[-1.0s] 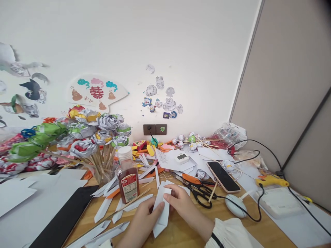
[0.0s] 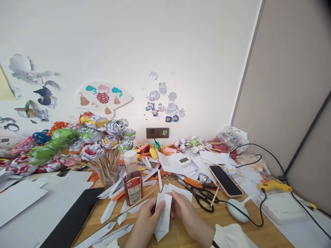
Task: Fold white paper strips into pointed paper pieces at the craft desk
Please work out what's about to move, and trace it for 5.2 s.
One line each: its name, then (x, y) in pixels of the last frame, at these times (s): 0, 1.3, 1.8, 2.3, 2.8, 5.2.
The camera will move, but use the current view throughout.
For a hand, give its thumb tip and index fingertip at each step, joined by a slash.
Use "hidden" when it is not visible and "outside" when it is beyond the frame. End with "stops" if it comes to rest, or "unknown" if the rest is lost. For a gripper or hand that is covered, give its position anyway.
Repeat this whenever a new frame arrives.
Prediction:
left hand: (168, 200)/(168, 208) (166, 203)/(164, 215) (166, 204)/(164, 213) (166, 202)/(165, 212) (165, 204)/(164, 214) (167, 205)/(164, 215)
right hand: (171, 191)/(166, 207) (164, 202)/(165, 206) (167, 199)/(169, 205) stops

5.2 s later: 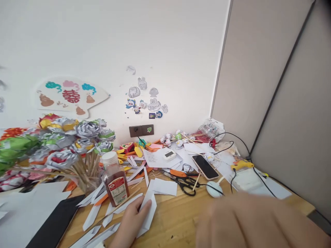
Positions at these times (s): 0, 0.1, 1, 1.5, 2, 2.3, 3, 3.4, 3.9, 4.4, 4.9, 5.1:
white folded paper piece: (148, 214) (151, 212) (149, 190) (150, 213) (153, 213) (153, 214) (152, 211) (152, 214) (152, 213) (151, 212) (149, 212) (153, 210)
left hand: (155, 199)/(152, 208) (155, 198)/(153, 208) (148, 191)/(148, 202) (146, 193)/(150, 196) (150, 196)/(151, 202) (149, 196)/(150, 204) (147, 194)/(147, 200) (148, 194)/(146, 201) (148, 193)/(145, 202) (147, 193)/(144, 202) (146, 193)/(143, 200) (148, 194)/(144, 201)

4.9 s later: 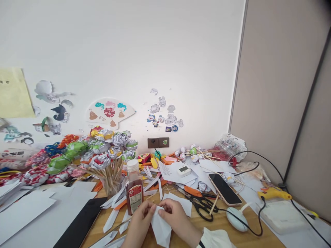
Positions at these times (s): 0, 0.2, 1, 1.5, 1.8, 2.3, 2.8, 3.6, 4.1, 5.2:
white folded paper piece: (161, 227) (165, 225) (166, 207) (164, 208) (165, 213) (167, 217) (166, 223) (166, 220) (168, 221) (163, 208)
left hand: (159, 204)/(156, 212) (161, 206)/(157, 213) (163, 207)/(162, 208) (159, 202)/(163, 200) (159, 201)/(164, 209) (164, 209)/(167, 214) (166, 213)/(168, 220) (163, 211)/(168, 210) (165, 219)/(166, 225) (159, 204)/(159, 210)
right hand: (160, 212)/(157, 210) (160, 209)/(159, 211) (173, 202)/(172, 202) (173, 202)/(169, 202) (173, 204)/(170, 208) (171, 208)/(170, 212) (169, 216)/(166, 216) (172, 211)/(168, 209) (173, 209)/(171, 196) (170, 209)/(169, 208)

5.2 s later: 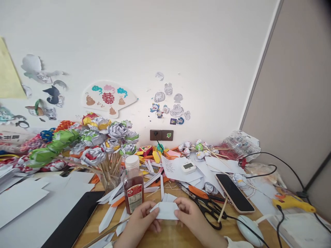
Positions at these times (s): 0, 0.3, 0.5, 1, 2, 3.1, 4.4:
white folded paper piece: (165, 211) (166, 210) (167, 210) (166, 217) (168, 221) (166, 231) (166, 215)
left hand: (162, 207)/(160, 211) (161, 207)/(162, 204) (161, 207)/(161, 205) (162, 206)/(160, 217) (167, 215)/(163, 223) (170, 220)/(166, 232) (165, 212)/(165, 212)
right hand: (173, 212)/(172, 210) (174, 209)/(171, 204) (174, 208)/(171, 204) (175, 212)/(171, 213) (171, 212)/(170, 222) (168, 224)/(170, 229) (172, 216)/(169, 215)

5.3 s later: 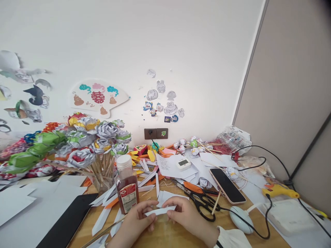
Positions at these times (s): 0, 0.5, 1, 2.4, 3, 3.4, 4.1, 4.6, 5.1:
white folded paper piece: (160, 211) (161, 209) (164, 211) (166, 209) (167, 212) (166, 211) (167, 210) (167, 192) (171, 185)
left hand: (160, 213)/(160, 204) (157, 210)/(157, 201) (161, 215)/(160, 219) (160, 211)/(157, 230) (164, 219)/(157, 234) (163, 216)/(153, 230) (159, 211)/(150, 226) (158, 210)/(153, 233) (159, 212)/(155, 234)
right hand: (167, 213)/(162, 208) (167, 210)/(166, 205) (169, 208)/(167, 203) (176, 196)/(173, 194) (173, 199)/(171, 198) (174, 198)/(171, 196) (178, 198)/(174, 194) (180, 194)/(177, 195) (179, 204)/(171, 184)

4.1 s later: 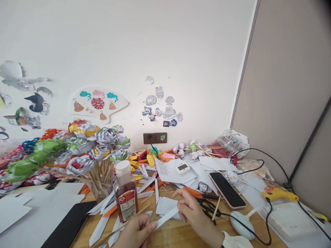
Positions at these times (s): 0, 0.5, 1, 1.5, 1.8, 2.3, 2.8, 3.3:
white folded paper piece: (167, 216) (167, 198) (171, 191) stops
left hand: (158, 218)/(149, 234) (158, 217)/(153, 242) (159, 218)/(155, 243) (159, 219)/(156, 242) (160, 219)/(155, 243) (160, 219)/(156, 242) (160, 217)/(156, 240) (128, 192)/(111, 185)
right hand: (178, 204)/(174, 200) (180, 199)/(177, 200) (179, 210)/(171, 189) (177, 211)/(172, 193) (172, 218)/(172, 208) (172, 210)/(172, 214) (171, 213)/(171, 216) (170, 212)/(169, 215)

